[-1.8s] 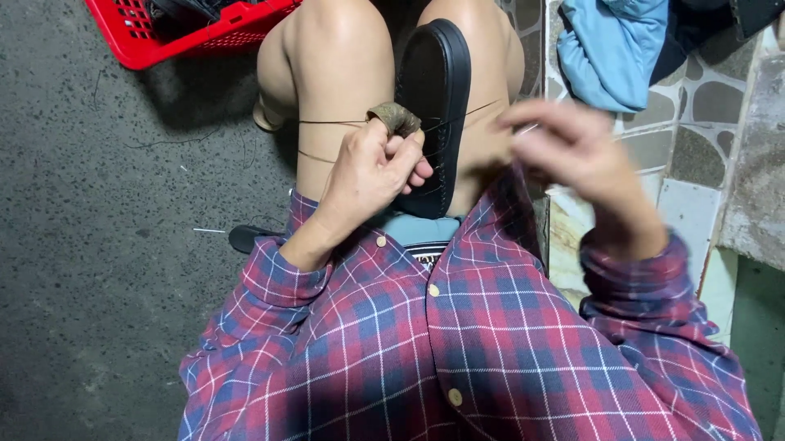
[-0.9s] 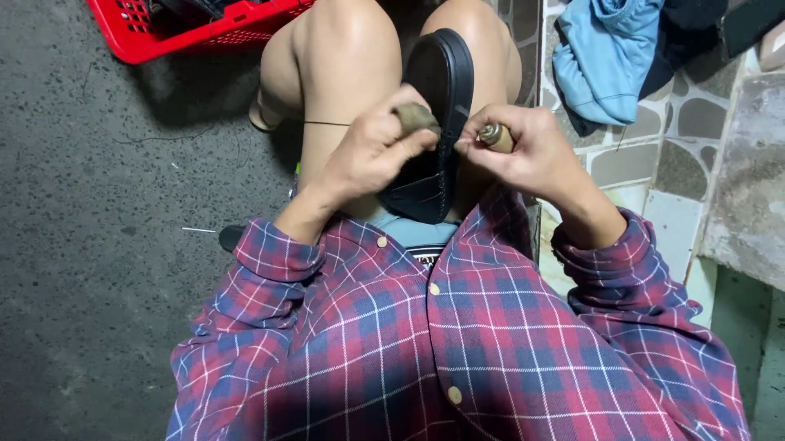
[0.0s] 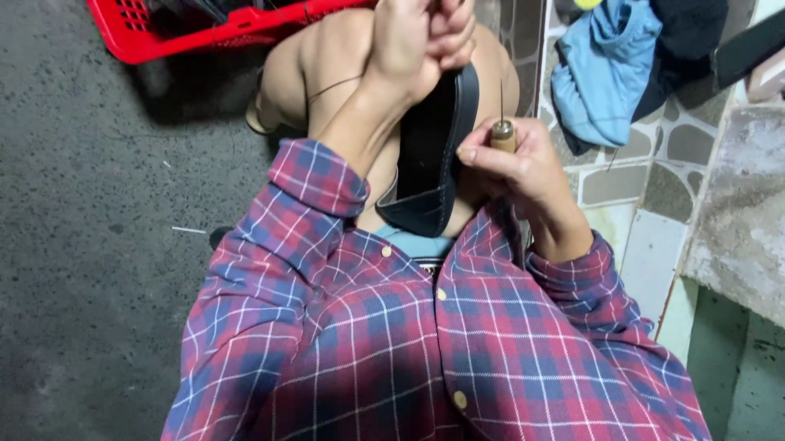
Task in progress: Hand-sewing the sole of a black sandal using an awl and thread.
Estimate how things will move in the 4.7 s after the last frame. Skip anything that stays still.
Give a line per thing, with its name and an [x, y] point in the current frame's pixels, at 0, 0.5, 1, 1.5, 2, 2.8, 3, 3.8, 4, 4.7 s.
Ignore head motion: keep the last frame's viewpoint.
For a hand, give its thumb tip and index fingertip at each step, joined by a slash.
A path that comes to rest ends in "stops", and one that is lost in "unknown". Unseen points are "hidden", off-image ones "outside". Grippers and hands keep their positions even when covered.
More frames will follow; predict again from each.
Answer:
black sandal: [433, 147] [437, 139] [437, 140] [444, 138] [439, 125] [435, 142] [439, 139] [441, 141] stops
wooden-handled awl: [502, 132] [554, 135] [536, 136] [521, 136] [508, 137] [490, 138] [495, 136] [498, 138] [504, 144] [521, 162]
dark sewing thread: [337, 85] [359, 102] [371, 127] [326, 120] [323, 116] [419, 143] [429, 156] [436, 140] [484, 133] [340, 148]
left hand: outside/[439, 17] [208, 16]/[242, 27] [340, 100]/[295, 27] [456, 167]/[457, 65] [458, 167]/[447, 75] [404, 154]/[390, 146] [408, 179]/[402, 172] [424, 147]/[427, 124] [446, 132]/[450, 112] [446, 162]/[436, 153]
right hand: [461, 152]/[469, 154] [537, 149]/[533, 103] [489, 166]/[472, 132] [489, 168]/[473, 129] [507, 147]/[470, 124] [482, 157]/[460, 136] [485, 158]/[462, 135] [486, 159]/[460, 130] [546, 172]/[511, 135] [477, 164]/[485, 147]

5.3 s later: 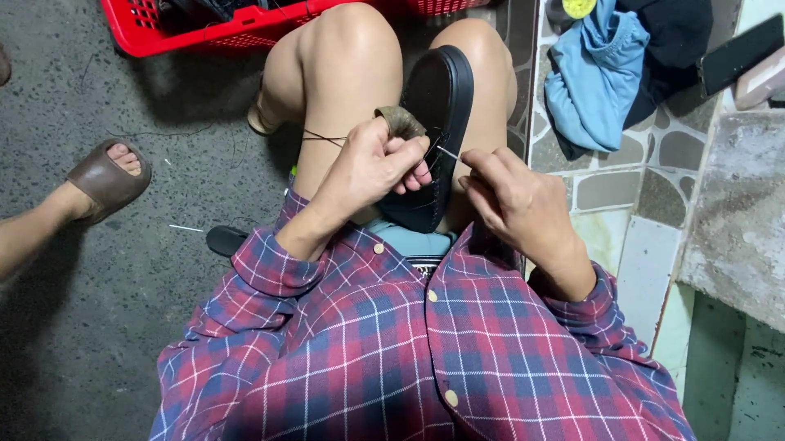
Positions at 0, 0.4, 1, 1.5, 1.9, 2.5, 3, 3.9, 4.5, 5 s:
black sandal: [437, 132] [430, 137] [430, 131] [423, 137] [428, 128] [422, 128] [422, 132] [423, 110] stops
wooden-handled awl: [469, 164] [474, 152] [483, 129] [499, 126] [493, 123] [523, 121] [512, 122] [496, 124] [484, 124] [484, 124]
dark sewing thread: [325, 137] [401, 137] [316, 134] [435, 116] [439, 89] [350, 93] [359, 119] [319, 108] [316, 107] [319, 114]
left hand: [429, 145]/[428, 155] [403, 133]/[389, 147] [433, 157]/[396, 166] outside outside [228, 29]/[256, 49] [241, 60]/[204, 13] [449, 163]/[447, 47] [428, 143]/[408, 100] [424, 141]/[440, 137]
right hand: [466, 184]/[461, 156] [589, 108]/[580, 92] [459, 138]/[472, 123] [460, 145]/[458, 147] [451, 133]/[454, 130] [510, 138]/[505, 95] [477, 158]/[461, 124] [488, 136]/[458, 115] [470, 143]/[452, 116] [481, 147]/[452, 123]

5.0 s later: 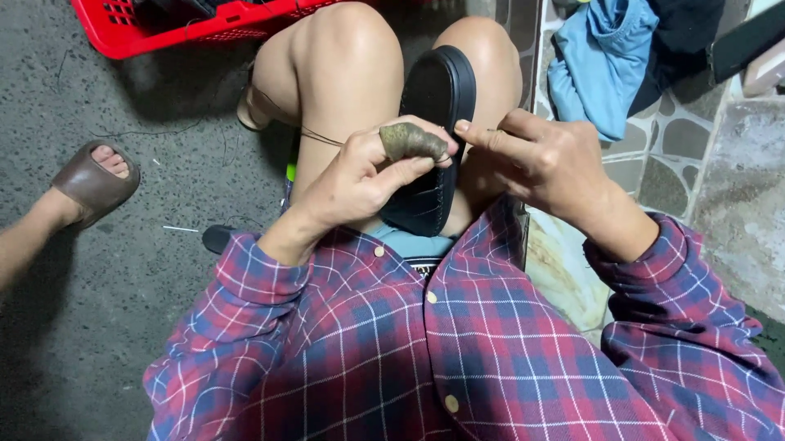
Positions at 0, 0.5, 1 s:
left hand: [435, 163]/[452, 158] [418, 193]/[432, 198] [413, 136]/[423, 138]

